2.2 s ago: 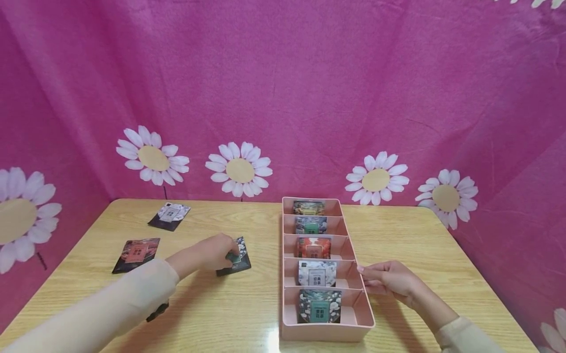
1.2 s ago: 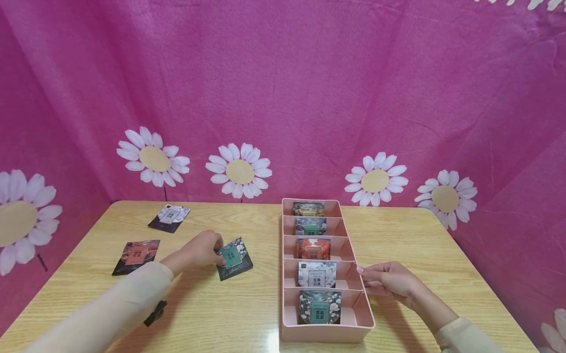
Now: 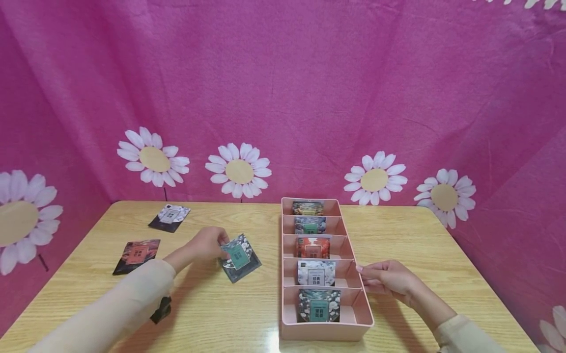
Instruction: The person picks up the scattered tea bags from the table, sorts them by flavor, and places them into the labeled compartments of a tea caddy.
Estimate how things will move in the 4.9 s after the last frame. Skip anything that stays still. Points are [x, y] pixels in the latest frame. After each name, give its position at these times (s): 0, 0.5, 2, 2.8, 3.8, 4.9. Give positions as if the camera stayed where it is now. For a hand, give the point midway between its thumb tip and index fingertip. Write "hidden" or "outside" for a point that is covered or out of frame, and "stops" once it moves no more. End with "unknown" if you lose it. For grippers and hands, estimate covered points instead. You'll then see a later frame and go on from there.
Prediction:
green and black tea bag: [239, 258] [240, 261] [272, 266] [321, 287] [323, 308] [322, 307]
left hand: [234, 249] [235, 246] [269, 247] [312, 264] [314, 286] unknown

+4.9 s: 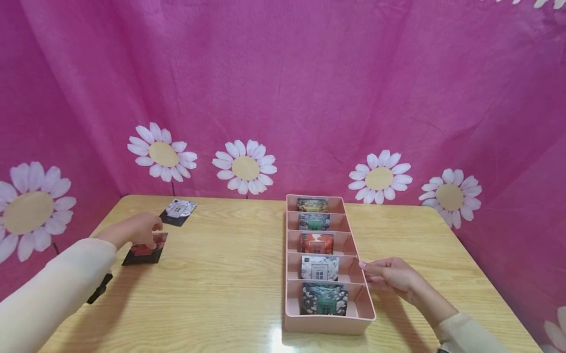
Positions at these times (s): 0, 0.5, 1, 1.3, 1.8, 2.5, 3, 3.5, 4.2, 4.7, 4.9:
red and black tea bag: [145, 249] [146, 247] [151, 247] [163, 250] [192, 257] [217, 265] [223, 275] [229, 275] [242, 263] [256, 248] [262, 245]

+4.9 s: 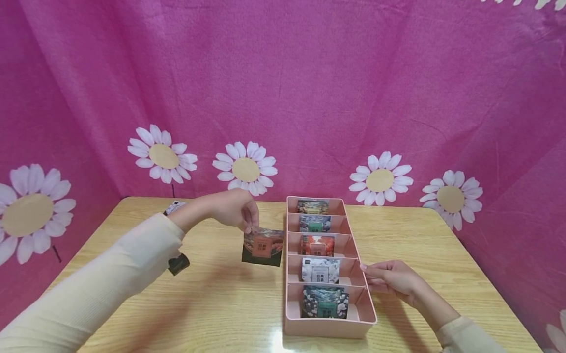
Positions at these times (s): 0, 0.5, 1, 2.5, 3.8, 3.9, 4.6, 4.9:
red and black tea bag: [263, 247] [275, 240] [296, 230] [319, 246] stops
white and black tea bag: [174, 207] [174, 207] [174, 207] [174, 207] [182, 212] [183, 213] [186, 219] [199, 227]
left hand: [255, 229] [269, 219] [290, 210] [298, 225] [193, 210] [189, 214] [191, 226] [204, 234]

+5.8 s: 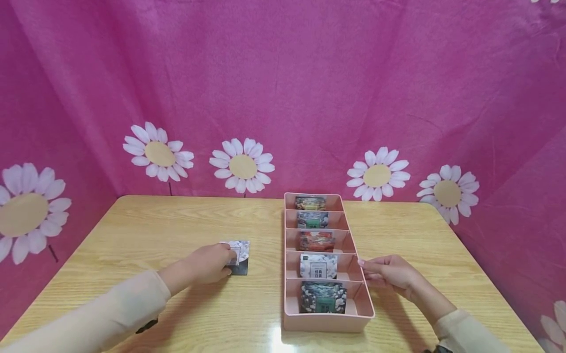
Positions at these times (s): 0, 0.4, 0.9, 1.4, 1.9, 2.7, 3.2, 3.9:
white and black tea bag: [233, 257] [232, 257] [233, 257] [240, 266] [251, 270] [254, 254] [272, 244] [320, 252]
left hand: [236, 263] [236, 248] [236, 249] [236, 248] [246, 249] [252, 233] [271, 221] [310, 227]

